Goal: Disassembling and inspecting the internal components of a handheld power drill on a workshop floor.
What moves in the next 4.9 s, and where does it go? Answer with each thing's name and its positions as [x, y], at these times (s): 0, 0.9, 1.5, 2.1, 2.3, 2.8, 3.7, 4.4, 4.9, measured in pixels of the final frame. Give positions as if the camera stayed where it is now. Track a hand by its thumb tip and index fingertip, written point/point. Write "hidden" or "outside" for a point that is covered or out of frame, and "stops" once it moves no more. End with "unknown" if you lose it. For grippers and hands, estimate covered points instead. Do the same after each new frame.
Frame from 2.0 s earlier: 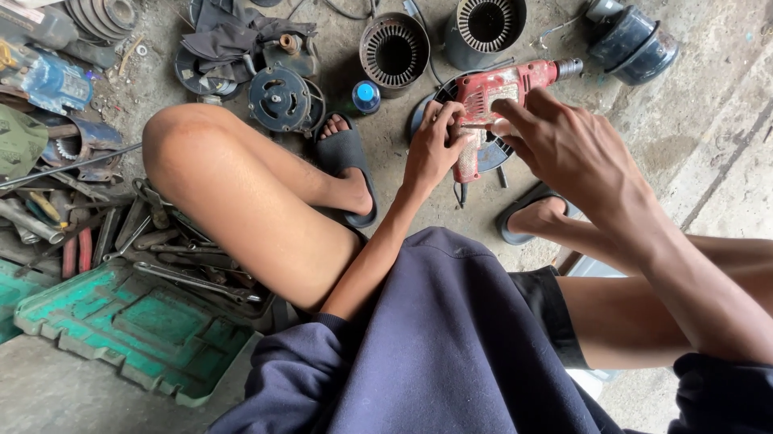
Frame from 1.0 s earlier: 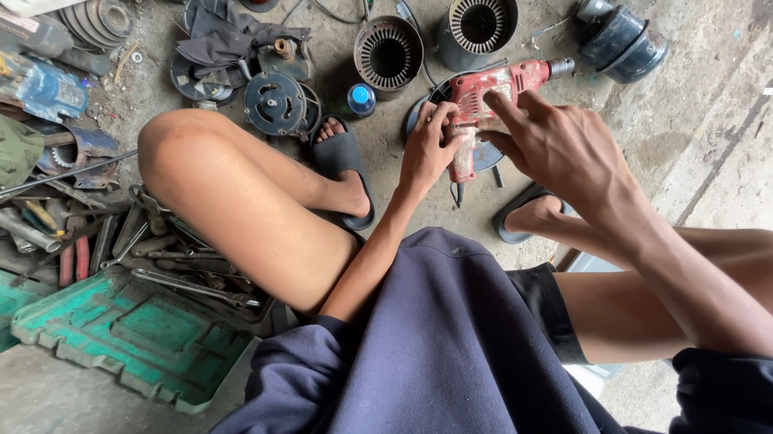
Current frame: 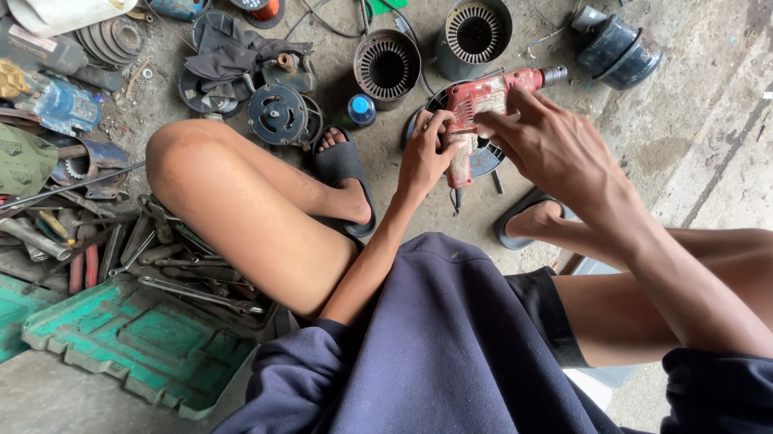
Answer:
small screwdriver with clear and orange handle: [476, 130] [479, 129] [499, 216] [474, 225] stops
small metal screw: hidden hidden hidden [514, 136] [526, 131] [571, 115] [545, 158] hidden hidden
left hand: [463, 147]/[453, 123] [460, 142]/[457, 129] [474, 129]/[467, 123] [516, 136]/[510, 127] [524, 134]/[515, 122] [531, 110]/[540, 121] [525, 119]/[525, 114] [521, 118]/[518, 109] [517, 121]/[514, 113]
right hand: [497, 134]/[490, 116] [497, 136]/[502, 116] [551, 192]/[531, 181] [554, 145]/[563, 127] [529, 145]/[539, 122] [559, 137]/[571, 120] [545, 160]/[550, 162] [536, 155]/[545, 156] [536, 159]/[543, 156]

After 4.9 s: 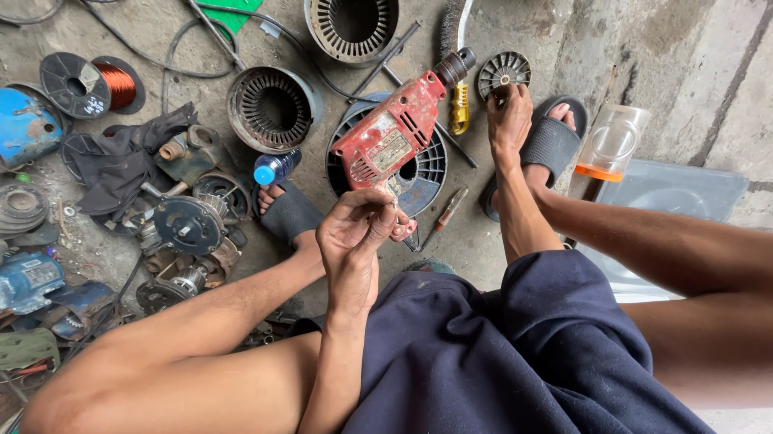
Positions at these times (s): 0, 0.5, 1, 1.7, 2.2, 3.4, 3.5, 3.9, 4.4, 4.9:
small metal screw: [395, 204] [382, 213] [357, 334] [330, 345] [344, 351] [352, 304] [354, 303] [365, 294] [496, 134] [505, 96]
left hand: [394, 213]/[387, 198] [380, 223]/[375, 206] [352, 350]/[334, 334] [317, 361]/[290, 359] [329, 371]/[300, 367] [346, 321]/[309, 274] [354, 321]/[314, 269] [373, 309]/[316, 259] [355, 273]/[305, 239] [314, 212]/[302, 189]
right hand: [494, 98]/[501, 91] [502, 82]/[510, 79] [387, 340]/[378, 308] [362, 323]/[361, 319] [364, 322]/[366, 314] [358, 304]/[346, 299] [362, 304]/[350, 299] [380, 301]/[368, 292] [513, 139]/[520, 126] [503, 102]/[504, 94]

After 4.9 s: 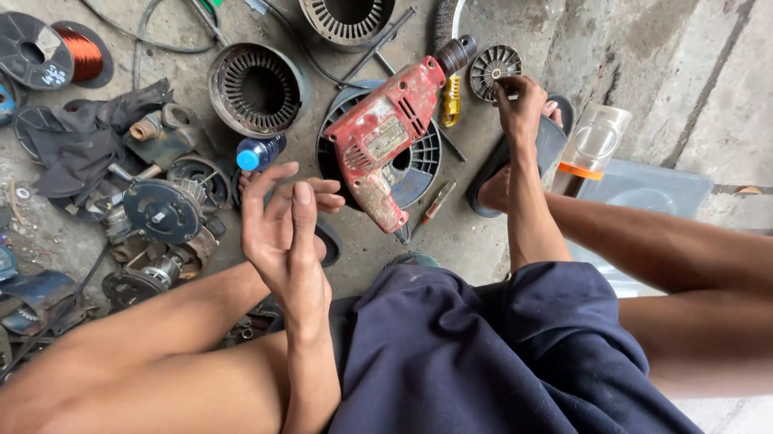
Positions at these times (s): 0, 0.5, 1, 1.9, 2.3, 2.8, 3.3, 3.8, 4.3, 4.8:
left hand: [307, 191]/[293, 166] [320, 174]/[309, 152] [314, 168]/[305, 150] [318, 167]/[312, 151] [318, 167]/[314, 153] [319, 170]/[313, 156] [316, 171]/[313, 157] [346, 175]/[344, 156] [374, 212]/[364, 207] [291, 202]/[288, 201]
right hand: [496, 88]/[497, 80] [487, 91]/[493, 82] [483, 89]/[486, 87] [479, 92]/[484, 93] [481, 93]/[485, 90] [480, 96]/[484, 95] [481, 96]/[485, 95] [506, 81]/[508, 81] [356, 192]/[347, 178] [316, 240]/[307, 219]

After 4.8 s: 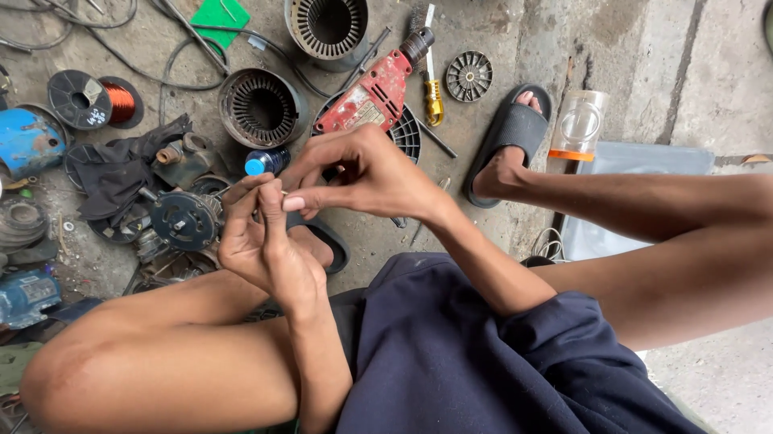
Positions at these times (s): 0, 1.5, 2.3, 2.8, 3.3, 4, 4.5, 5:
left hand: [276, 181]/[274, 180] [310, 145]/[332, 138] [319, 145]/[345, 142] stops
right hand: [292, 202]/[284, 186] [484, 42]/[499, 38] [458, 102]/[466, 91] [458, 99]/[465, 92] [458, 97]/[467, 94] [457, 98]/[459, 90] [458, 100]/[462, 94] [465, 103]/[472, 95]

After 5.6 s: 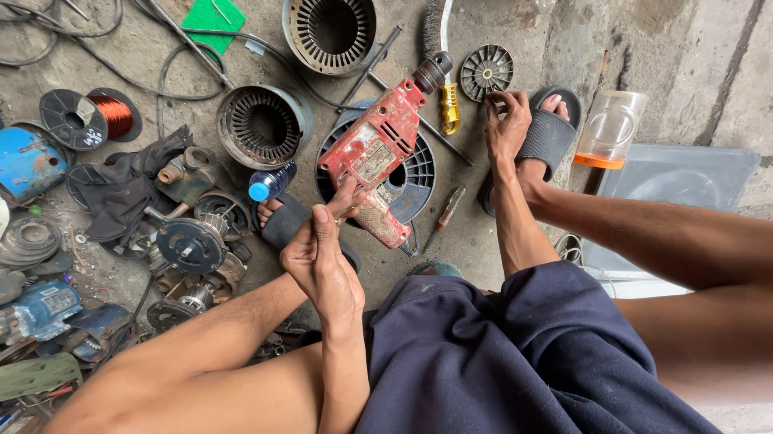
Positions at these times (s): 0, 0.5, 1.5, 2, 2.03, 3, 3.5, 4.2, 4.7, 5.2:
small metal screw: hidden hidden [309, 232] [419, 70] [456, 53] [493, 94] hidden hidden hidden hidden
left hand: [323, 203]/[350, 194] [325, 199]/[351, 191] [291, 234]/[313, 217] [270, 227]/[298, 176] [267, 226]/[300, 177] [280, 207]/[326, 177] [281, 205]/[328, 179] [284, 205]/[330, 179] stops
right hand: [487, 98]/[489, 95] [489, 99]/[494, 85] [323, 244]/[329, 232] [432, 96]/[430, 90] [461, 68]/[461, 62] [494, 95]/[498, 100] [495, 92]/[501, 92] [494, 95]/[501, 94] [492, 95]/[498, 96] [487, 98]/[494, 96]

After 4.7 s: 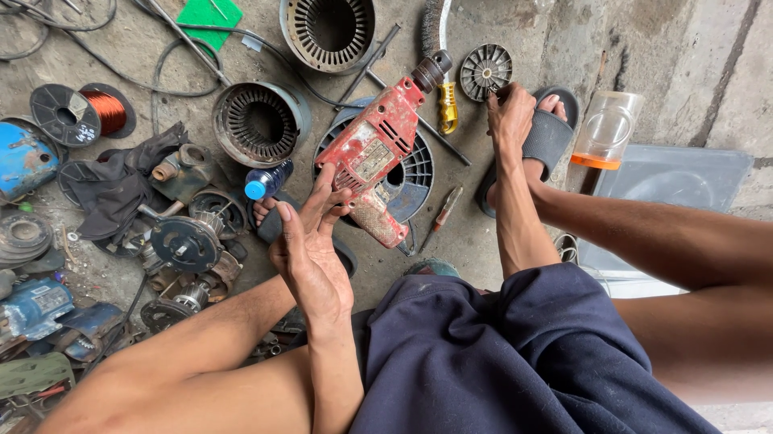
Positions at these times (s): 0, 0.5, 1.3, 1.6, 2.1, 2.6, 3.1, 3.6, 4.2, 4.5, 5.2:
small screwdriver with clear and orange handle: [446, 210] [446, 210] [446, 210] [446, 210] [446, 210] [446, 210] [446, 210] [435, 210] [439, 204] [476, 167] [427, 241]
left hand: [282, 207]/[329, 182] [285, 205]/[329, 180] [283, 206]/[328, 181] [285, 207]/[329, 181] [283, 206]/[327, 181] [241, 226]/[278, 206] [362, 212]/[281, 184] [376, 158]/[321, 128] [373, 172]/[314, 151] [373, 175]/[314, 152] [380, 165]/[318, 140]
right hand: [489, 95]/[496, 96] [485, 98]/[492, 96] [488, 94]/[493, 93] [485, 95]/[491, 93] [477, 99]/[492, 88] [519, 58]/[521, 55] [404, 137]/[421, 145] [428, 187]/[448, 202] [435, 182]/[447, 192] [484, 140]/[507, 126] [435, 234]/[454, 236]

